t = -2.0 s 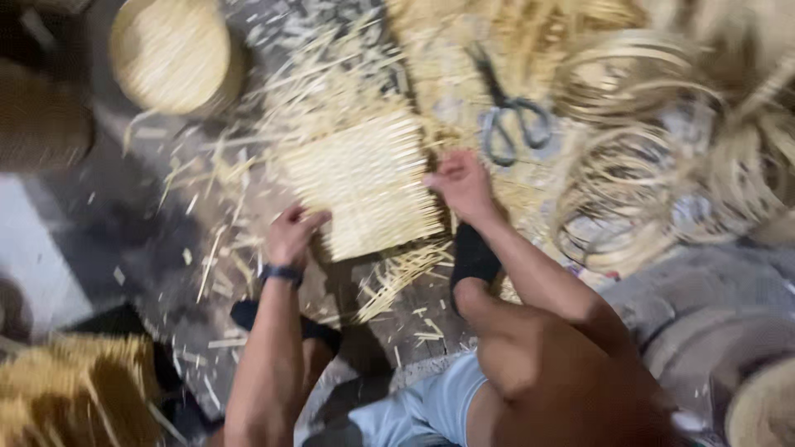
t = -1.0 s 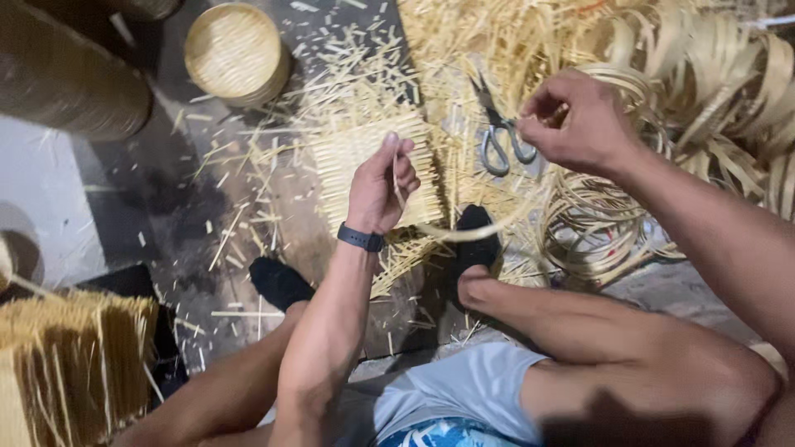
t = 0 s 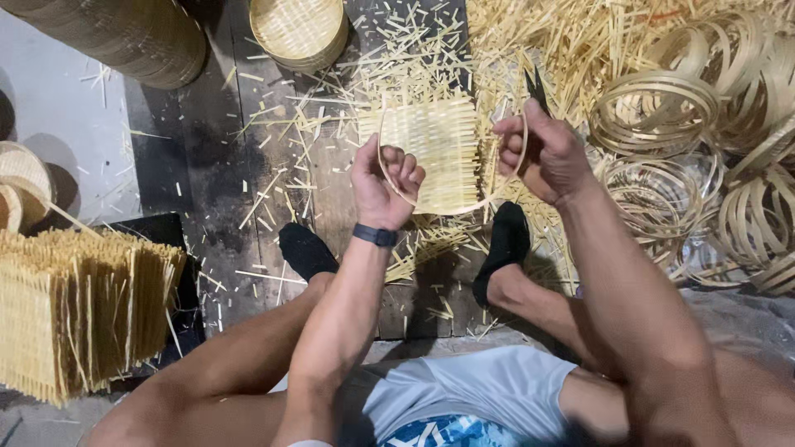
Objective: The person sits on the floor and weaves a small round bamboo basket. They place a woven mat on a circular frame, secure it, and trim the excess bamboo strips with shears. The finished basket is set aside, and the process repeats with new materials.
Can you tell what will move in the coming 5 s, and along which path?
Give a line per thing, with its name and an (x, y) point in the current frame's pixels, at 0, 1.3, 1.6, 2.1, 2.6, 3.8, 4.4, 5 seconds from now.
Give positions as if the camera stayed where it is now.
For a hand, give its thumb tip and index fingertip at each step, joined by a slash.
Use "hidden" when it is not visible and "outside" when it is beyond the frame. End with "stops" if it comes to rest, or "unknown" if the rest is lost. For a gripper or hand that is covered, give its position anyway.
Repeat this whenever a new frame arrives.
thin bamboo hoop: (452, 155) (433, 165) (414, 158) (416, 165) (419, 167) (423, 171) stops
left hand: (371, 136)/(382, 158) (380, 117)/(387, 134) (367, 153)/(365, 149) (371, 167)/(367, 165) (376, 169)/(369, 168) (410, 131)/(409, 130) (412, 135)/(408, 138) (384, 158)/(379, 162)
right hand: (536, 98)/(501, 128) (482, 129)/(486, 142) (457, 145)/(462, 144) (460, 156)/(461, 152) (460, 154)/(463, 150) (404, 221)/(403, 185) (425, 130)/(424, 134) (386, 138)/(404, 139)

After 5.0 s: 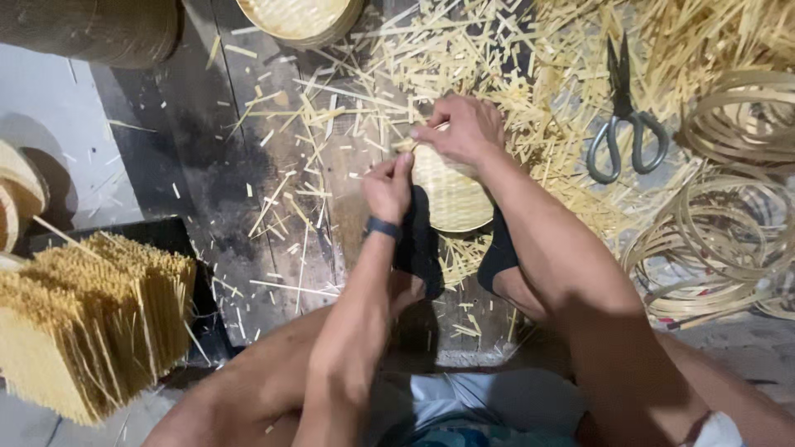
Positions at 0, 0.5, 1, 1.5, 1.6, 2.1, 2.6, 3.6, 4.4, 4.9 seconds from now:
round dark wooden mold: hidden hidden (471, 182) (460, 188) (461, 183) (465, 185) (469, 181) (471, 183) (462, 199) (462, 191)
large metal shears: (624, 117) (624, 117) (624, 117) (624, 117) (624, 117) (616, 132) (602, 190) (538, 155) (536, 160) (530, 161)
left hand: (409, 152)/(402, 152) (418, 168)/(408, 151) (441, 245)/(455, 235) (373, 214)/(376, 208) (376, 209)/(379, 202) (487, 206)/(457, 154) (471, 211)/(473, 150) (472, 224)/(473, 164) (487, 218)/(440, 168) (489, 220)/(454, 156)
right hand: (412, 133)/(436, 132) (566, 107)/(577, 90) (554, 232)/(564, 204) (434, 224)/(433, 175) (435, 221)/(433, 173) (596, 180)/(634, 153) (586, 213)/(613, 199) (558, 171)/(579, 161) (559, 169)/(579, 166) (541, 169)/(568, 168)

